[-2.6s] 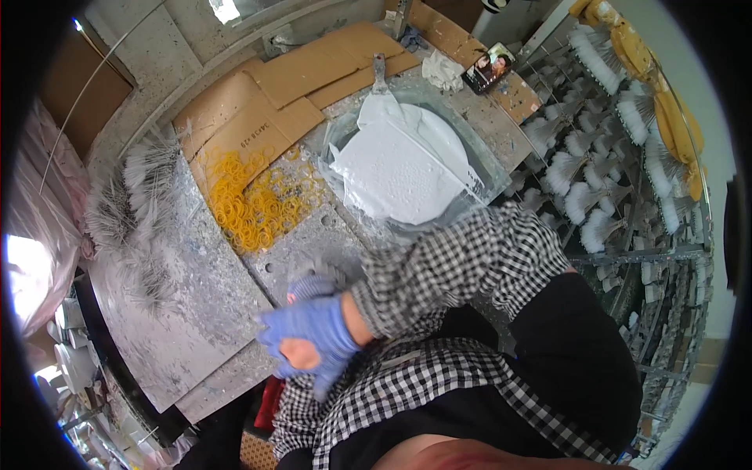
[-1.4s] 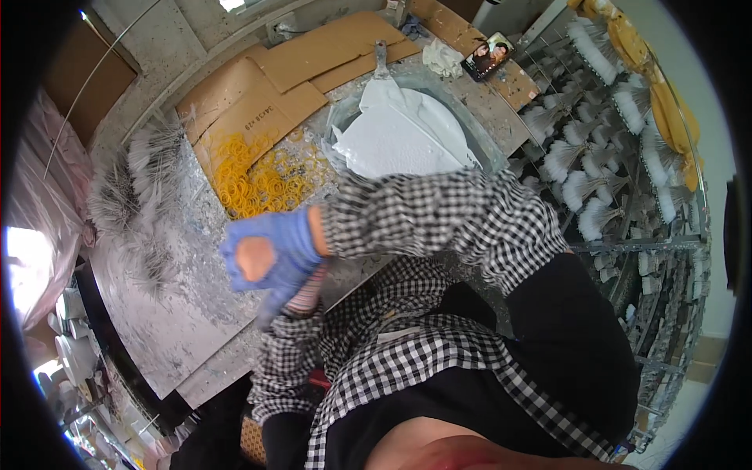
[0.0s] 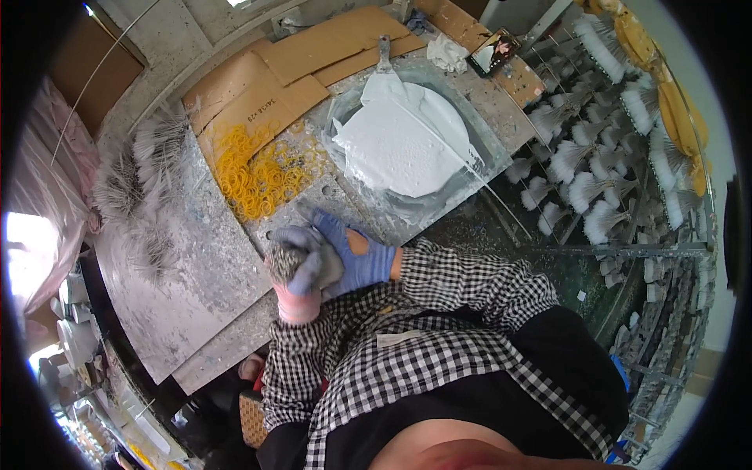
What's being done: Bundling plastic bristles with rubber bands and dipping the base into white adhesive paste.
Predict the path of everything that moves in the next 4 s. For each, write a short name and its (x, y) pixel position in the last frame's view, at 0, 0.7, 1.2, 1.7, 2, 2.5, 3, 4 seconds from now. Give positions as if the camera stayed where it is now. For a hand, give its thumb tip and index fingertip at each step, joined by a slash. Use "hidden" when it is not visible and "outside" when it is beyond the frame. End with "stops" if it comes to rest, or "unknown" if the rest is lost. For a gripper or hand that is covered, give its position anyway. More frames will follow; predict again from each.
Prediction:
bundle of grey-white bristles: (294, 263) (338, 329) (319, 258) (318, 285) (331, 294) (338, 319) (339, 269) (317, 249)
left hand: (324, 256)/(307, 240) (383, 337)/(339, 242) (350, 253)/(322, 228) (353, 295)/(313, 257) (320, 330)/(287, 272) (284, 292)/(293, 284) (378, 279)/(339, 203) (326, 278)/(288, 214)
right hand: (323, 300)/(301, 213) (377, 352)/(313, 306) (327, 274)/(316, 216) (332, 322)/(309, 241) (358, 275)/(326, 286) (371, 321)/(338, 280) (362, 315)/(317, 258) (345, 308)/(317, 267)

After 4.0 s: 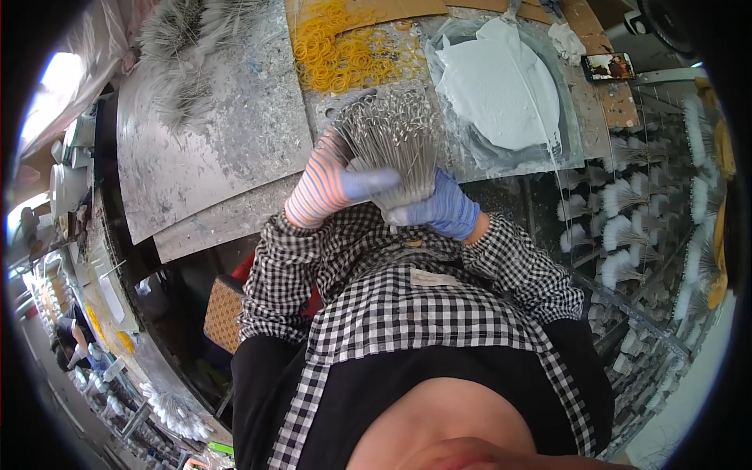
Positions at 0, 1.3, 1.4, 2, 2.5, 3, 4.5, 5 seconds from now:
bundle of grey-white bristles: (392, 143) (366, 159) (363, 167) (362, 166) (377, 152) (386, 166) hidden hidden
left hand: (396, 175)/(376, 95) (350, 120)/(348, 90) (331, 126)/(332, 95) (350, 127)/(348, 86) (406, 140)/(405, 107) (430, 190)/(408, 123) (399, 134)/(394, 110) (389, 121)/(382, 96)
right hand: (391, 219)/(375, 165) (405, 206)/(410, 199) (414, 207)/(417, 205) (425, 190)/(422, 182) (361, 179)/(373, 115) (370, 201)/(389, 112) (327, 176)/(318, 120) (330, 233)/(313, 177)

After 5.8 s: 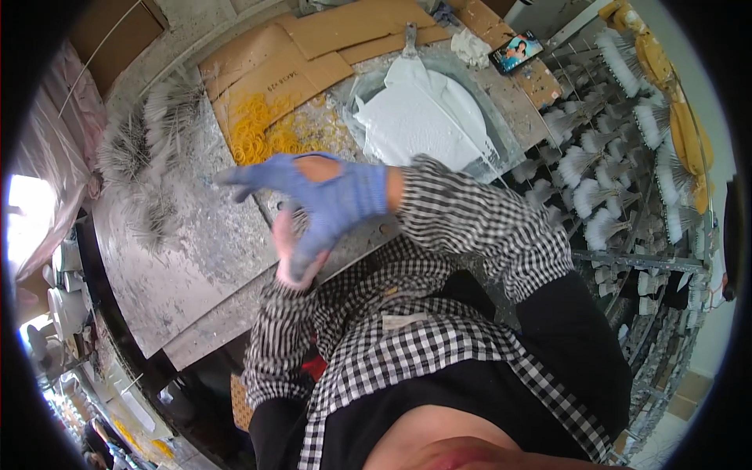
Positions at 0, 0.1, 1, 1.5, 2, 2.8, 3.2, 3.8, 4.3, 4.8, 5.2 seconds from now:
bundle of grey-white bristles: (298, 223) (288, 232) (315, 255) (321, 270) (338, 219) (344, 226) (284, 242) (276, 239) (339, 276) (354, 255) hidden
left hand: (323, 215)/(310, 191) (328, 216)/(309, 203) (357, 270)/(291, 209) (367, 250)/(338, 205) (363, 211)/(346, 200) (354, 220)/(345, 210) (309, 227)/(298, 218) (301, 224)/(293, 214) (363, 272)/(351, 250) (377, 266)/(374, 246) (339, 228)/(326, 180)
right hand: (298, 269)/(235, 204) (322, 265)/(278, 200) (331, 289)/(310, 196) (348, 283)/(308, 227) (341, 237)/(324, 183) (310, 171)/(301, 164) (292, 173)/(285, 169) (332, 252)/(297, 247) (328, 178)/(320, 156) (338, 161)/(335, 175) (310, 270)/(302, 251)

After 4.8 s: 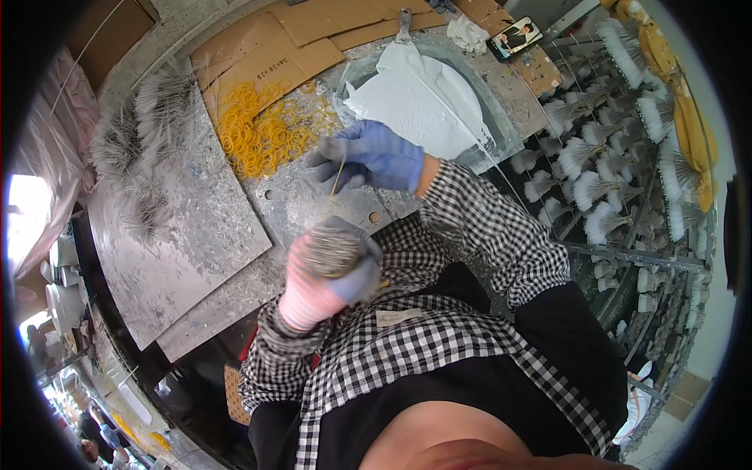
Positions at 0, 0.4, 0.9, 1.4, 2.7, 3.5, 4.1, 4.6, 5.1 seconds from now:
left hand: (359, 262)/(355, 242) (319, 223)/(305, 173) (365, 186)/(355, 160) (377, 162)/(358, 144) (375, 102)/(357, 75) (467, 107)/(448, 102) (471, 107)/(451, 101) (472, 105)/(450, 100) (473, 112)/(452, 111)
right hand: (316, 153)/(316, 168) (292, 267)/(283, 248) (298, 251)/(273, 213) (297, 219)/(280, 187) (404, 124)/(410, 94) (400, 131)/(405, 107) stops

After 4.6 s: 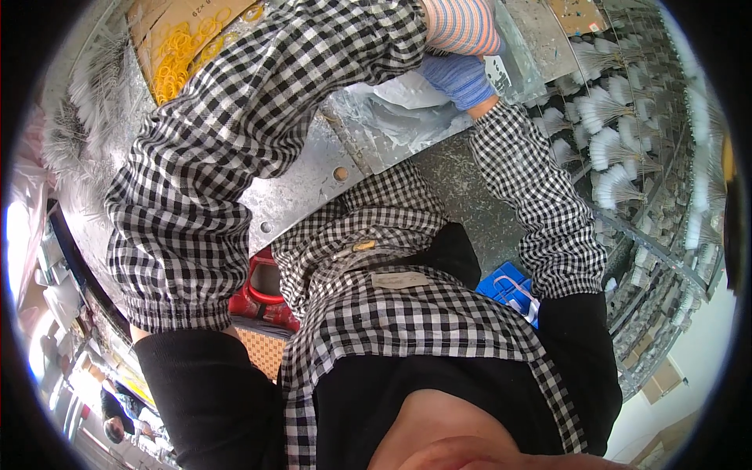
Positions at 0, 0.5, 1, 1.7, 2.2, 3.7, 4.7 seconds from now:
bundle of grey-white bristles: hidden hidden hidden (262, 133) (292, 150) (322, 114) (315, 139)
left hand: (492, 34)/(462, 22) (494, 44)/(464, 36) (494, 53)/(477, 33) (291, 147)/(316, 110) (297, 151)/(302, 123) (351, 159)/(327, 129) (334, 159)/(326, 113)
right hand: (392, 56)/(405, 23) (390, 55)/(400, 21) (389, 59)/(399, 23) (335, 229)/(311, 207) (369, 231)/(361, 201) (369, 219)/(345, 211) (378, 172)/(381, 151)

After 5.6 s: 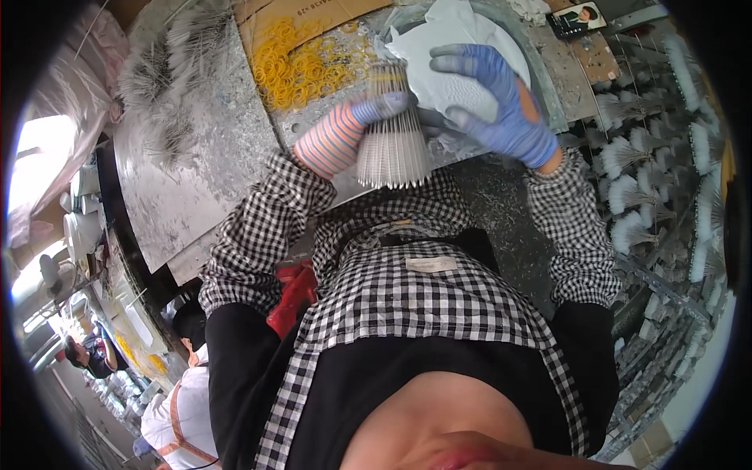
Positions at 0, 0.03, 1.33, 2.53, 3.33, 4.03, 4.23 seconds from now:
bundle of grey-white bristles: (391, 129) (388, 124) (423, 64) (476, 89) (314, 125) (313, 134) (315, 133)
yellow rubber band: (387, 78) (383, 74) (423, 27) (464, 87) hidden hidden hidden
left hand: (398, 90)/(429, 102) (401, 90)/(428, 102) (457, 61)/(450, 30) (472, 88)/(490, 71) (303, 131)/(321, 114) (294, 144)/(309, 121) (282, 149)/(299, 123)
right hand: (442, 118)/(425, 84) (446, 111)/(435, 77) (446, 89)/(448, 61) (461, 101)/(474, 93) (441, 170)/(440, 158) (408, 191)/(405, 176) (410, 188)/(409, 173)

